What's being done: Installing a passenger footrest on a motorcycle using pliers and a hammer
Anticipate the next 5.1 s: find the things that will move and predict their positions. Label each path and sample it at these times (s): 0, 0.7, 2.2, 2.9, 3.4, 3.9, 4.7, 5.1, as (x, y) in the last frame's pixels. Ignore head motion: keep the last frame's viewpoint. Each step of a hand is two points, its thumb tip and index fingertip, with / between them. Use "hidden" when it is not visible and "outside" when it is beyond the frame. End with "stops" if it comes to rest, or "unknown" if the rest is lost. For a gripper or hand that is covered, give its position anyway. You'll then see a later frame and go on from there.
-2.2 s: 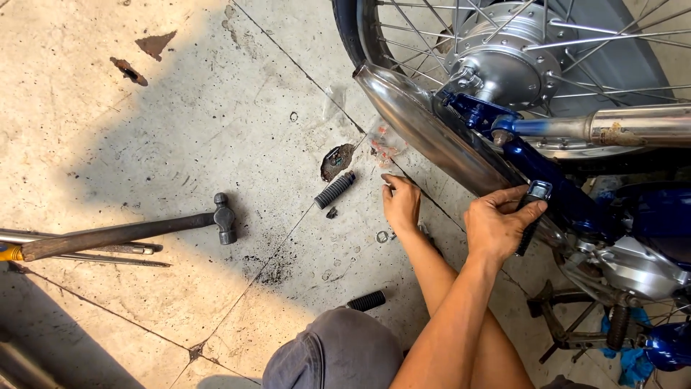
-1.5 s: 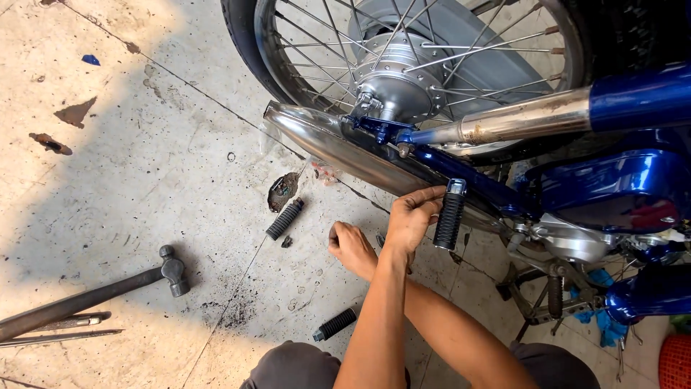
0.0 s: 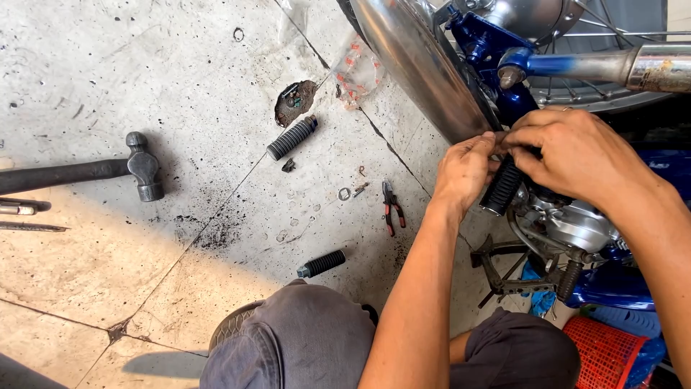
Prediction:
black ribbed footrest with chrome ends: (503, 184) (502, 189) (511, 191) (505, 190) (509, 192) (510, 189) (520, 179) (514, 181)
left hand: (488, 137)/(503, 143) (493, 150)/(502, 144) (511, 173)/(510, 160) (506, 162)/(502, 162) (511, 164)/(505, 156) (505, 164)/(507, 153) (512, 154)/(508, 152) (501, 162)/(503, 156)
right hand: (523, 153)/(515, 142) (515, 161)/(517, 150) (547, 147)/(552, 141) (543, 145)/(545, 134) (552, 150)/(556, 136) (550, 148)/(552, 134) (551, 139)/(554, 126) (549, 138)/(552, 126)

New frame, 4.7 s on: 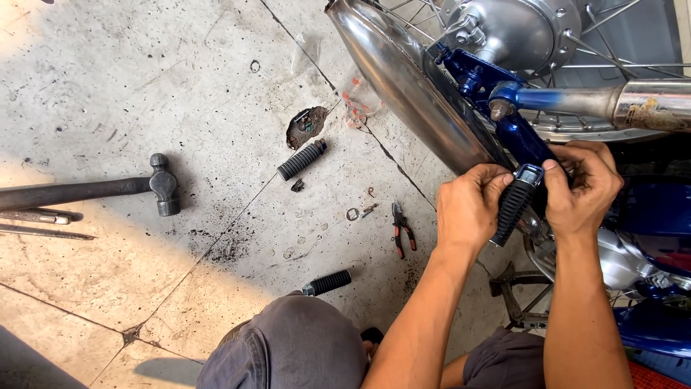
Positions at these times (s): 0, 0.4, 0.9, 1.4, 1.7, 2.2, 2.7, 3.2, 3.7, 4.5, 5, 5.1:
black ribbed footrest with chrome ends: (515, 204) (510, 205) (509, 206) (509, 207) (507, 208) (499, 208) (530, 161) (527, 156) stops
left hand: (504, 179)/(501, 177) (494, 187)/(497, 181) (500, 181)/(493, 186) (498, 178)/(493, 186) (494, 188)/(492, 193) (491, 185)/(495, 180) (490, 185)/(494, 175) (495, 179)/(494, 172) (481, 192)/(490, 171) (491, 186)/(491, 184) stops
right hand: (547, 165)/(551, 153) (545, 164)/(548, 153) (541, 163)/(546, 154) (542, 165)/(545, 155) (542, 165)/(546, 155) (502, 232)/(492, 217) (520, 169)/(544, 142) (513, 163)/(535, 140) (513, 164)/(532, 141) (518, 155)/(537, 138) (512, 166)/(529, 151) (511, 168)/(530, 157)

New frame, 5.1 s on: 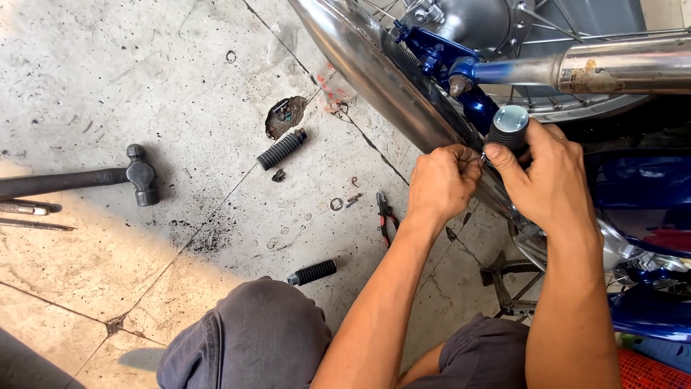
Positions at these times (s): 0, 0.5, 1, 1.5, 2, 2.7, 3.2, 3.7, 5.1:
black ribbed footrest with chrome ends: (506, 131) (501, 137) (511, 132) (509, 129) (523, 121) (507, 133) (497, 138) (488, 144) (488, 151)
left hand: (471, 171)/(471, 167) (469, 170)/(460, 177) (472, 169)/(472, 173) (466, 170)/(467, 166) (465, 167)/(473, 163) (470, 158)/(481, 171) (474, 157)/(482, 167) (464, 168)/(478, 167) (459, 156)/(469, 150)
right hand: (490, 148)/(510, 137) (480, 148)/(514, 140) (486, 146)/(515, 143) (484, 162)/(509, 121) (490, 151)/(502, 122) (495, 164)/(492, 146) (485, 171)/(488, 148) (487, 177)/(487, 142) (505, 180)/(515, 146)

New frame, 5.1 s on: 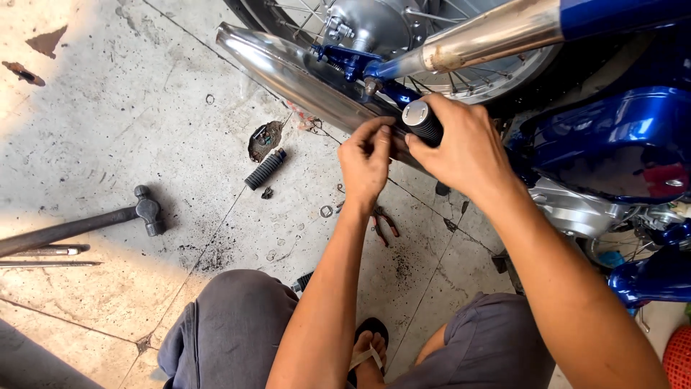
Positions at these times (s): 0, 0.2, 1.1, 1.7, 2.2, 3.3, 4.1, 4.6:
black ribbed footrest with chrome ends: (422, 122) (433, 171) (410, 176) stops
black ribbed footrest with chrome ends: (302, 282) (302, 282) (302, 282) (302, 282) (302, 282) (302, 282) (312, 280) (305, 258)
worn grey-black ribbed footrest: (266, 169) (266, 169) (291, 166) (319, 182) (321, 205) (332, 220) (348, 217) (297, 209)
left hand: (383, 131)/(392, 123) (380, 114)/(391, 116) (293, 177)/(299, 159) (340, 190)/(325, 187) (327, 215)/(323, 207) (345, 215)/(338, 203) (358, 197)/(347, 179) (302, 207)/(302, 197)
right hand: (413, 139)/(416, 108) (433, 221)/(413, 192) (350, 218)/(347, 215) (366, 225)/(366, 223) (377, 229)/(375, 223) (373, 214)/(367, 217) (332, 281)/(328, 270) (322, 271)/(320, 252)

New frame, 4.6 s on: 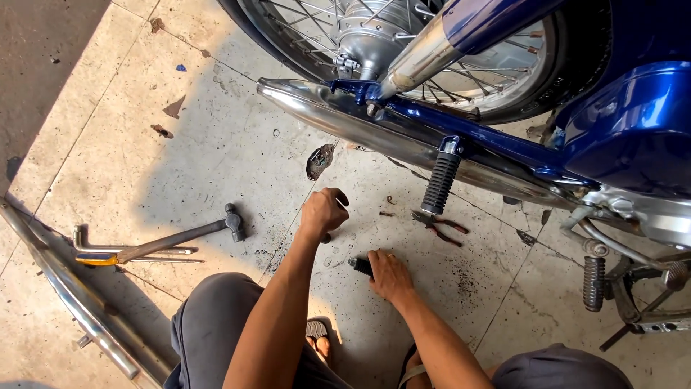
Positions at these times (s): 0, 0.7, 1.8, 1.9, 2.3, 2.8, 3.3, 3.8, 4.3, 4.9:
black ribbed footrest with chrome ends: (364, 266) (360, 281) hidden hidden hidden hidden hidden hidden hidden outside
worn grey-black ribbed footrest: (331, 218) (269, 207) hidden hidden hidden hidden hidden hidden hidden hidden
left hand: (344, 216)/(346, 208) (315, 199)/(319, 183) unknown
right hand: (375, 278)/(373, 260) (373, 288)/(376, 282) unknown

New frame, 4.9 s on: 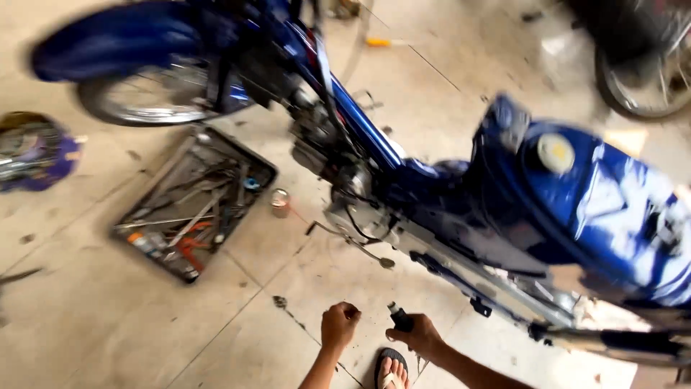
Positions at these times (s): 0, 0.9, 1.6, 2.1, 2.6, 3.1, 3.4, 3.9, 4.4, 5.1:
black ribbed footrest with chrome ends: (399, 318) (448, 332) (442, 336) (439, 340) (441, 345) (440, 341) (440, 341) (440, 340) (431, 342) (437, 336)
left hand: (358, 316)/(357, 315) (430, 323)/(431, 320) (442, 329)/(440, 326) (437, 334)/(439, 323) (437, 347)/(442, 332) (445, 347)/(432, 332) (447, 342)/(432, 331) (442, 344)/(434, 330) (427, 344)/(436, 333) (435, 326)/(438, 327)
right hand: (387, 336)/(396, 336) (435, 330)/(433, 338) (424, 336)/(435, 340) (427, 343)/(437, 337) (425, 346)/(436, 338) (430, 343)/(441, 335) (430, 340)/(441, 334) (427, 341)/(440, 333) (415, 345)/(424, 331) (430, 347)/(444, 324)

